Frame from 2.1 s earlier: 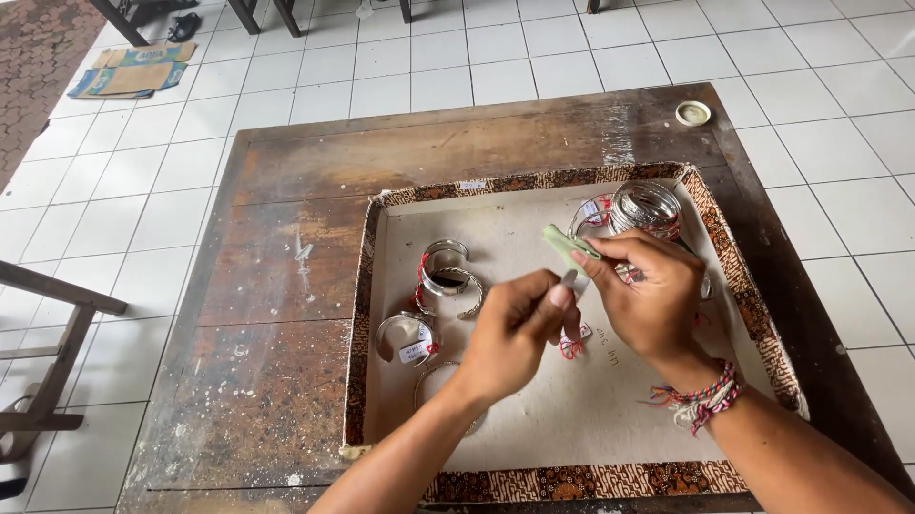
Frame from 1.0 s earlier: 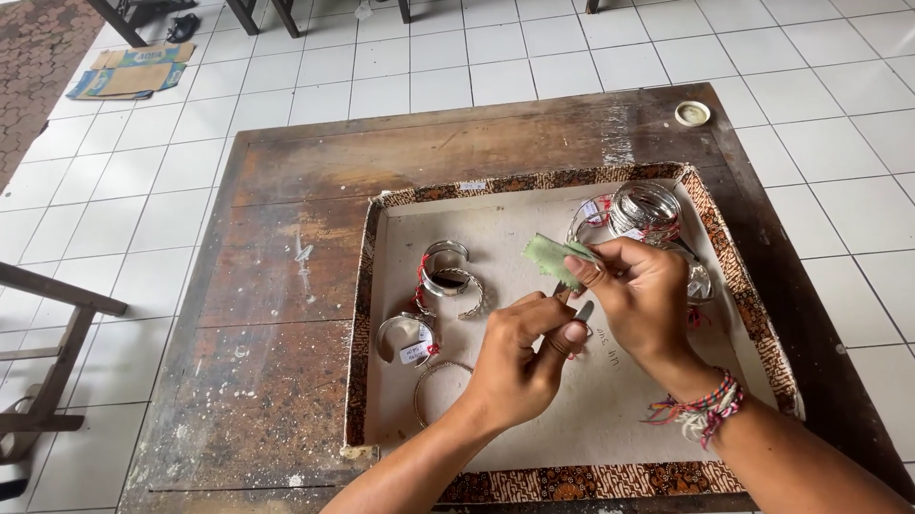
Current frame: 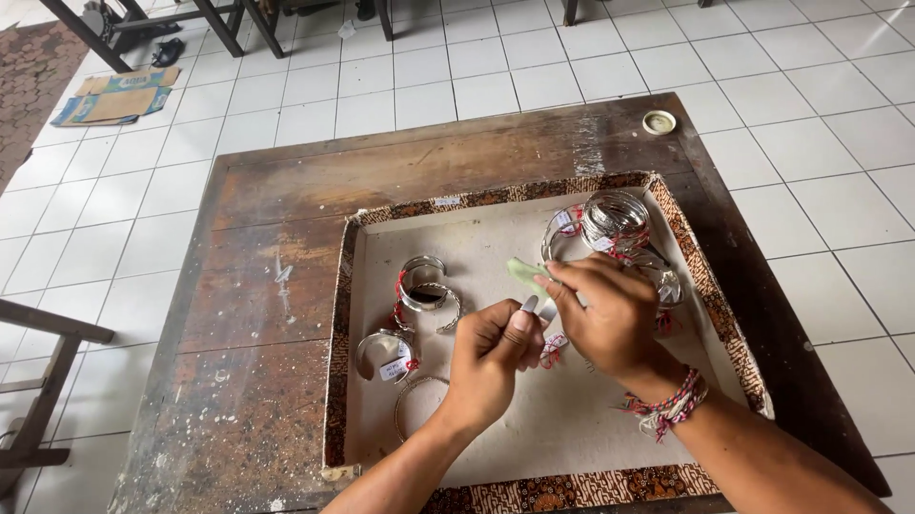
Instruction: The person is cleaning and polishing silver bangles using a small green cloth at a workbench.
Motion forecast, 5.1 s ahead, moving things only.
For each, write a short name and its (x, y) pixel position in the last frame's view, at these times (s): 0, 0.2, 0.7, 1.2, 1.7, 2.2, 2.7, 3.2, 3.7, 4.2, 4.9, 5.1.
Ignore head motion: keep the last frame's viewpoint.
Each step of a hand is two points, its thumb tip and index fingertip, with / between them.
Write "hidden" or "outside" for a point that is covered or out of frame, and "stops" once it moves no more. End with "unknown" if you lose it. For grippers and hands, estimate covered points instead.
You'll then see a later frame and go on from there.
small green polishing cloth: (530, 274) (523, 268) (574, 227) (528, 266) (528, 274) (544, 282) (553, 278) (574, 264) (544, 277) (532, 278) stops
patterned silver cuff bangle: (542, 307) (549, 316) (523, 286) (508, 287) (523, 295) (528, 294) (537, 291) (537, 292) (531, 289) (534, 289) (535, 299) (536, 303)
left hand: (528, 312)/(532, 348) (538, 319)/(547, 348) (501, 295)/(521, 319) (501, 295)/(523, 317) (520, 303)/(537, 325) (519, 300)/(536, 321) (528, 304)/(541, 323) (528, 305)/(541, 325) (519, 301)/(535, 319) (523, 307)/(539, 328) (532, 309)/(546, 334) (539, 314)/(556, 339)
right hand: (541, 274)/(551, 265) (539, 281)/(554, 273) (602, 224)/(584, 214) (557, 271)/(526, 241) (546, 268)/(549, 249) (558, 273)/(541, 250) (566, 269)/(549, 250) (579, 251)/(576, 234) (562, 266)/(544, 251) (549, 276)/(528, 248) (534, 272)/(538, 257) (538, 272)/(542, 258)

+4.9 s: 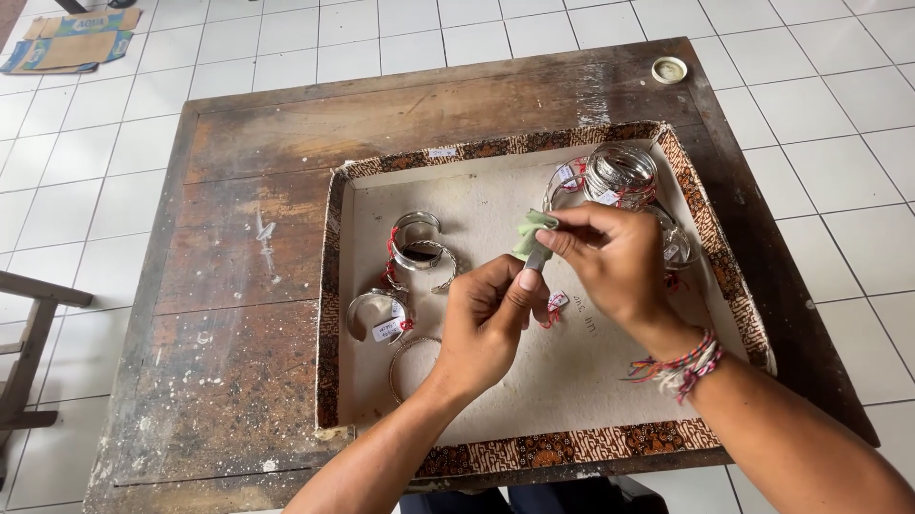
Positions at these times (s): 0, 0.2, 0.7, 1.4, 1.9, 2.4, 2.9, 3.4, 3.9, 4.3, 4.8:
small green polishing cloth: (533, 233) (535, 232) (541, 231) (542, 233) (544, 231) stops
left hand: (535, 269)/(549, 296) (542, 274)/(559, 301) (539, 271)/(555, 303) (543, 274)/(560, 303) (537, 273)/(554, 302) (561, 287)/(562, 311) (551, 278)/(557, 311) (555, 285)/(561, 313) (557, 289)/(558, 320) (539, 276)/(550, 310) (531, 275)/(543, 308)
right hand: (536, 230)/(541, 215) (540, 230)/(546, 215) (545, 225)/(548, 218) (539, 228)/(543, 232) (546, 229)/(548, 232) (542, 224)/(547, 230) (546, 227)/(555, 238) (546, 220)/(556, 224) (540, 223)/(548, 235) (542, 217)/(554, 235) (539, 218)/(556, 231)

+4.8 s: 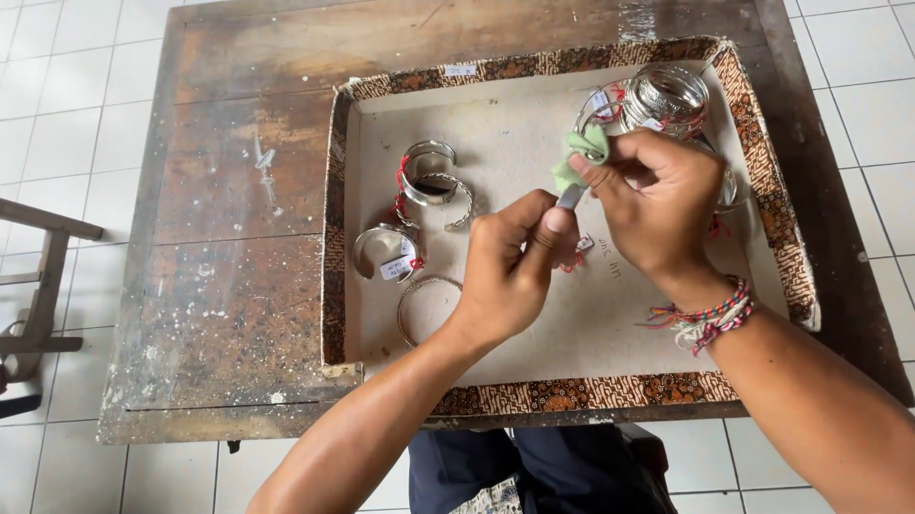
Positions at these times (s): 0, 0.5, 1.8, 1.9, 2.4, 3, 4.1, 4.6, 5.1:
left hand: (562, 210)/(573, 248) (566, 211)/(577, 249) (588, 223)/(595, 244) (583, 220)/(587, 246) (578, 222)/(585, 250) (579, 212)/(585, 245) (578, 208)/(584, 242) (570, 204)/(581, 242) (559, 199)/(573, 237)
right hand: (573, 146)/(592, 163) (571, 156)/(581, 174) (568, 153)/(572, 176) (566, 161)/(573, 183) (586, 144)/(597, 160) (583, 146)/(593, 166) (565, 156)/(564, 153) (566, 156)/(578, 168) (566, 154)/(573, 169)

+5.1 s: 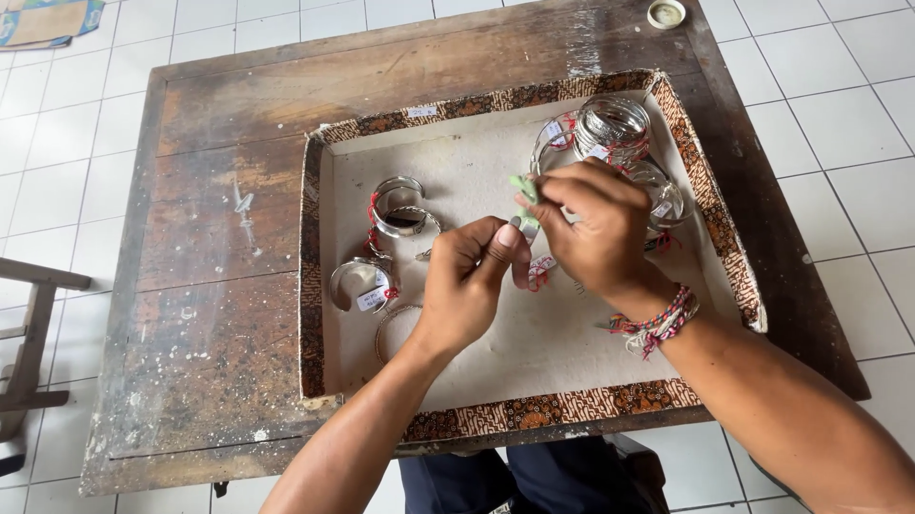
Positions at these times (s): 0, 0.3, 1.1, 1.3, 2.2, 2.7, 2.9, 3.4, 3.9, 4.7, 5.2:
small green polishing cloth: (525, 196) (525, 179) (526, 191) (529, 189) (538, 178) (499, 209) (503, 210) (554, 165) (516, 217) (527, 183) (529, 184)
patterned silver cuff bangle: (525, 227) (525, 223) (521, 225) (525, 225) (520, 207) (509, 217) (511, 217) (543, 205) (512, 243) (529, 210) (534, 213)
left hand: (518, 224)/(535, 259) (523, 228)/(537, 254) (521, 229)/(533, 260) (525, 232)/(537, 260) (515, 221)/(533, 251) (502, 211)/(520, 234) (502, 216)/(511, 236) (536, 228)/(553, 236) (508, 217)/(516, 253) (534, 240)/(546, 259) (538, 242)/(546, 265)
right hand: (521, 183)/(529, 197) (521, 186)/(537, 194) (522, 191)/(533, 206) (526, 187)/(539, 196) (526, 176)/(534, 182) (529, 213)/(487, 195) (517, 207)/(493, 200) (557, 158)/(553, 161) (527, 190)/(509, 203) (530, 195)/(525, 200) (535, 188)/(525, 196)

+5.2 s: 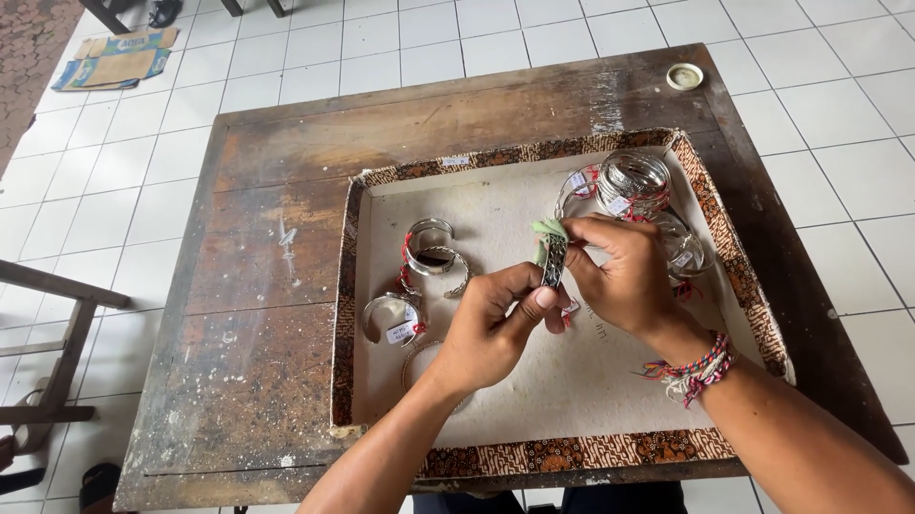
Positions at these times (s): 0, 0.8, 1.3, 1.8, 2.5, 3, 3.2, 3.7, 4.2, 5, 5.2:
small green polishing cloth: (549, 233) (549, 246) (551, 252) (546, 277) (549, 258) (561, 251) (554, 239) (554, 229) (539, 263) (550, 241) (562, 239)
patterned silver cuff bangle: (553, 261) (549, 265) (551, 268) (556, 293) (555, 277) (559, 274) (568, 271) (553, 259) (553, 282) (564, 266) (565, 267)
left hand: (557, 289)/(564, 311) (547, 285)/(560, 308) (550, 284)/(563, 309) (546, 279)/(562, 311) (544, 271)/(561, 301) (563, 295)/(562, 329) (570, 303)/(571, 323) (554, 285)/(567, 308) (541, 275)/(560, 302) (570, 300)/(575, 324) (567, 302)/(582, 311)
right hand: (555, 237)/(545, 244) (562, 240)/(548, 229) (567, 244)/(546, 230) (554, 256)/(530, 254) (560, 247)/(540, 242) (565, 249)/(534, 235) (538, 246)/(522, 247) (556, 237)/(548, 256) (552, 247)/(533, 244) (539, 246)/(543, 245) (559, 232)/(554, 240)

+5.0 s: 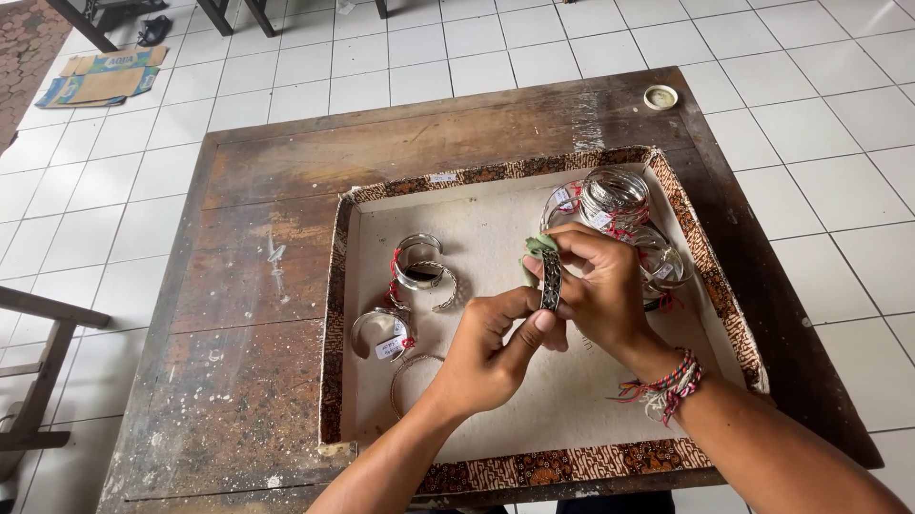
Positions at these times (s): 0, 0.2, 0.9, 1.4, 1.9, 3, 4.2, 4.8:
small green polishing cloth: (538, 254) (549, 252) (547, 246) (524, 288) (543, 248) (543, 253) (542, 254) (533, 291)
patterned silver cuff bangle: (550, 278) (552, 279) (551, 275) (531, 299) (559, 276) (556, 279) (564, 286) (539, 302)
left hand: (556, 312)/(562, 335) (554, 313)/(568, 322) (550, 309)/(569, 318) (532, 287)/(546, 314) (558, 310)/(565, 328) (555, 313)/(558, 335) (564, 320)/(565, 339) (529, 293)/(543, 318)
right hand: (527, 259)/(530, 259) (545, 245)/(541, 254) (549, 247)/(545, 265) (536, 276)/(516, 269) (529, 247)/(519, 239) (533, 251)/(522, 246) (520, 261)/(514, 266) (532, 277)/(519, 262)

